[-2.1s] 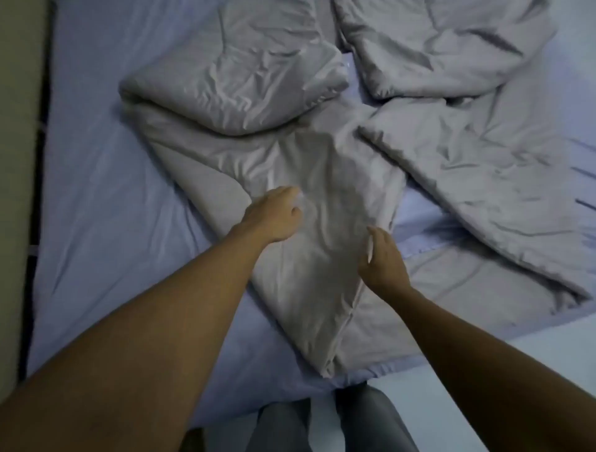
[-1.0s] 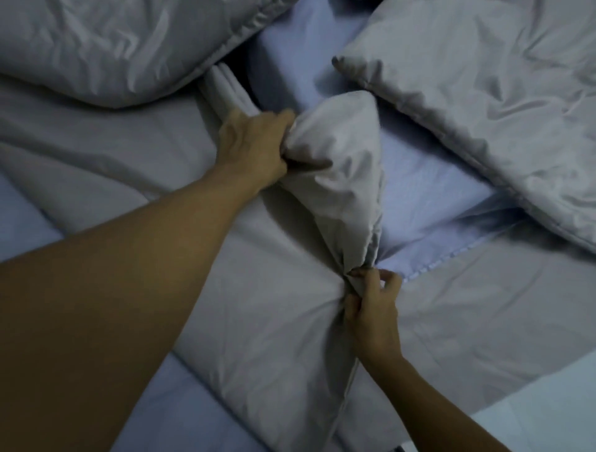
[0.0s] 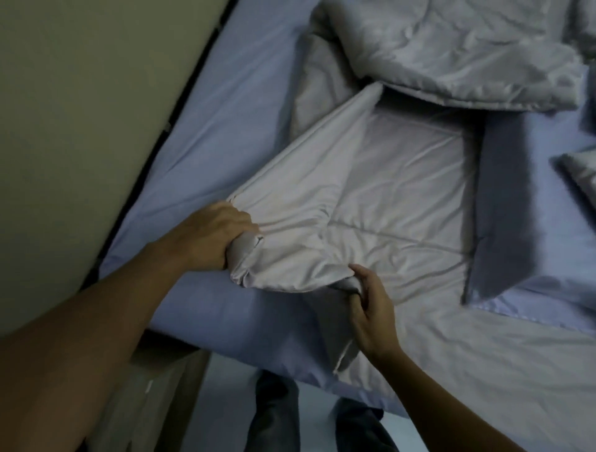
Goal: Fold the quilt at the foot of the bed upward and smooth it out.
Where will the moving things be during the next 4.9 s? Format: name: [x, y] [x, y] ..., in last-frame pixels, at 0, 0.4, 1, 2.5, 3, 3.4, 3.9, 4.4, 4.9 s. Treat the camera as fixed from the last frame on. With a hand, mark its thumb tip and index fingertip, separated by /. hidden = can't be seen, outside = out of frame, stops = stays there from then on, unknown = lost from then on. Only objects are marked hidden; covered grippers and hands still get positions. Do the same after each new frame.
gray quilt: [410, 196] [303, 198] [287, 218] outside stops
left hand: [230, 252]/[247, 249] [97, 221]/[101, 223] [125, 276]/[125, 254] [517, 439]/[521, 431] outside outside outside outside outside
right hand: [356, 292]/[352, 266] [234, 291]/[223, 281] [233, 317]/[221, 299] outside outside outside outside outside outside

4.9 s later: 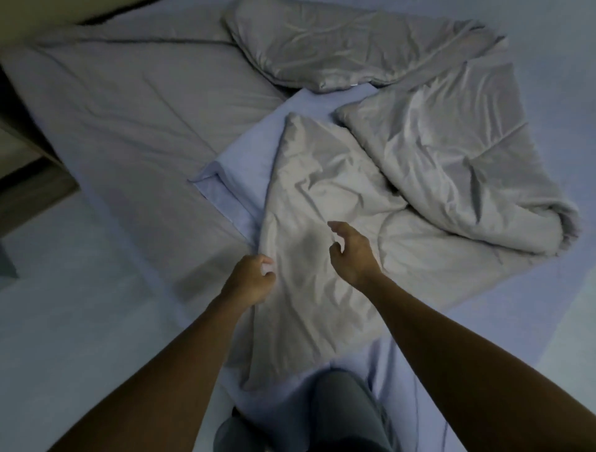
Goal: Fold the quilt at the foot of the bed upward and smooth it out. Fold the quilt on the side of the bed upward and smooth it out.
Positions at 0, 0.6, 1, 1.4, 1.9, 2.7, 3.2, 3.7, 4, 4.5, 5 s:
gray quilt: [303, 177] [318, 206] [319, 223] [347, 287] [406, 358] outside [307, 198] stops
left hand: [271, 275]/[271, 264] [299, 261]/[289, 251] [299, 299]/[292, 281] [316, 419]/[318, 384] outside outside outside outside outside outside outside
right hand: [338, 245]/[332, 226] [309, 171]/[288, 140] [321, 208]/[321, 194] [391, 334]/[382, 302] outside outside outside outside outside outside outside

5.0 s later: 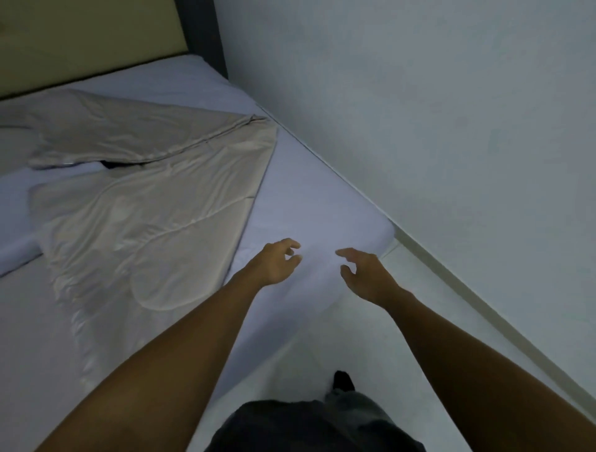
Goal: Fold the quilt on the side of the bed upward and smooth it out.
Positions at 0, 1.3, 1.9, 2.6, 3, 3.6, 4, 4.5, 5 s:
gray quilt: [107, 242] [107, 242] [150, 275] [121, 276] [147, 265] [203, 269] [241, 276] [153, 255] [153, 255]
left hand: [301, 256]/[299, 248] [101, 201]/[101, 199] [110, 250]/[94, 258] [191, 234]/[174, 239] [261, 240]/[243, 242] [349, 263]/[328, 254] [387, 283]/[366, 271] [423, 294]/[411, 291] [441, 213]/[439, 206]
right hand: [343, 268]/[339, 255] [127, 174]/[117, 174] [88, 201]/[71, 188] [191, 207]/[181, 199] [267, 206]/[259, 198] [359, 225]/[352, 221] [405, 247]/[399, 244] [445, 284]/[433, 278] [460, 201]/[452, 198]

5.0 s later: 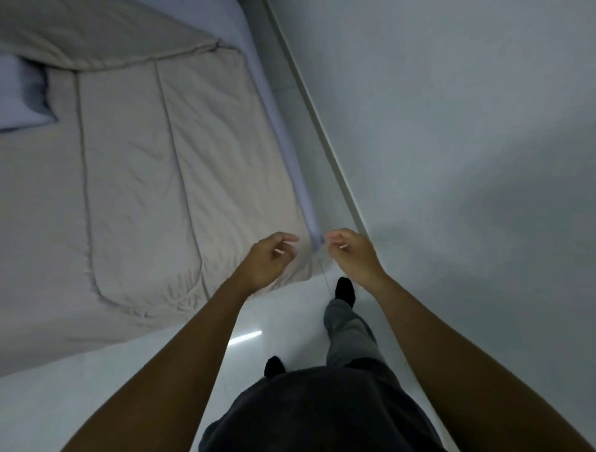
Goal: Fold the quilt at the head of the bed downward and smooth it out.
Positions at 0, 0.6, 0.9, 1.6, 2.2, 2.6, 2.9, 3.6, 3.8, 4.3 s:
gray quilt: [130, 186] [130, 186] [130, 186] [130, 186] [130, 186] [130, 186] [130, 186] [130, 186] [130, 160] [134, 137]
left hand: [291, 253]/[297, 242] [326, 123]/[324, 117] [308, 51]/[305, 49] outside outside outside outside [69, 29]/[67, 44] [73, 43]/[72, 61] [93, 15]/[91, 29]
right hand: [332, 244]/[325, 237] [383, 103]/[377, 95] [360, 29]/[353, 22] outside outside outside outside [43, 2]/[36, 6] [16, 11]/[1, 14] [50, 30]/[9, 22]

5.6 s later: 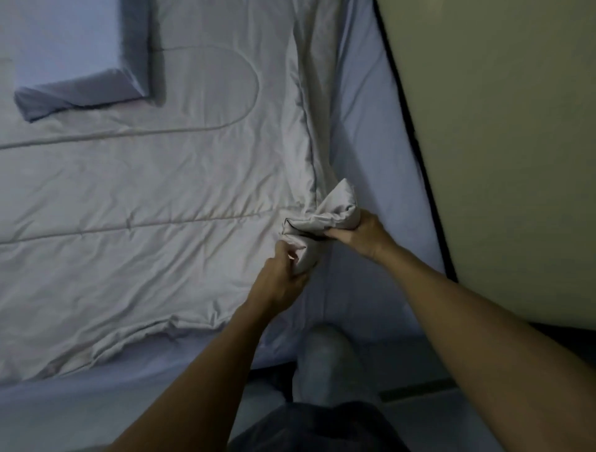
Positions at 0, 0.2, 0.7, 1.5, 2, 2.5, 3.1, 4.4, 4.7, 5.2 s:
gray quilt: [163, 186] [190, 196] [305, 193] [356, 194] [368, 236] [375, 242] [377, 238] [362, 227] [342, 226] [296, 218]
left hand: [310, 269]/[293, 256] [322, 288]/[314, 274] [369, 320]/[397, 296] [411, 298]/[423, 295] [422, 229]/[430, 224] [431, 224]/[435, 223] [443, 213]/[438, 208] [381, 293]/[394, 277] [351, 300]/[362, 282] [286, 316]/[290, 290]
right hand: [325, 232]/[329, 218] [369, 243]/[373, 236] [470, 299]/[467, 295] [460, 340]/[456, 330] [444, 309]/[448, 318] [452, 313]/[447, 317] [455, 319]/[444, 328] [428, 305]/[446, 299] [417, 305]/[427, 292] [348, 308]/[356, 290]

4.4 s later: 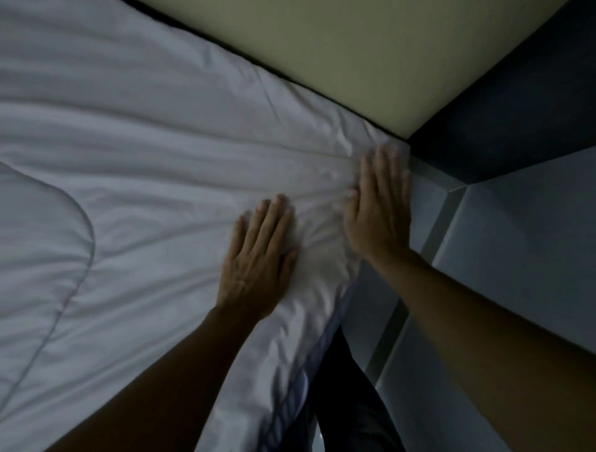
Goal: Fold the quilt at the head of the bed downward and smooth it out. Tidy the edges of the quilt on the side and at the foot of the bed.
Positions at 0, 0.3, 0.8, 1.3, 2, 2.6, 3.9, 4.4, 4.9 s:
gray quilt: [158, 205] [138, 234] [68, 301] outside outside outside outside outside outside
left hand: [291, 248]/[282, 210] [269, 297]/[256, 261] [215, 422]/[189, 380] outside outside outside outside outside outside
right hand: [355, 191]/[368, 158] [347, 204]/[342, 174] [276, 310]/[265, 275] [187, 376]/[163, 325] outside outside outside outside outside

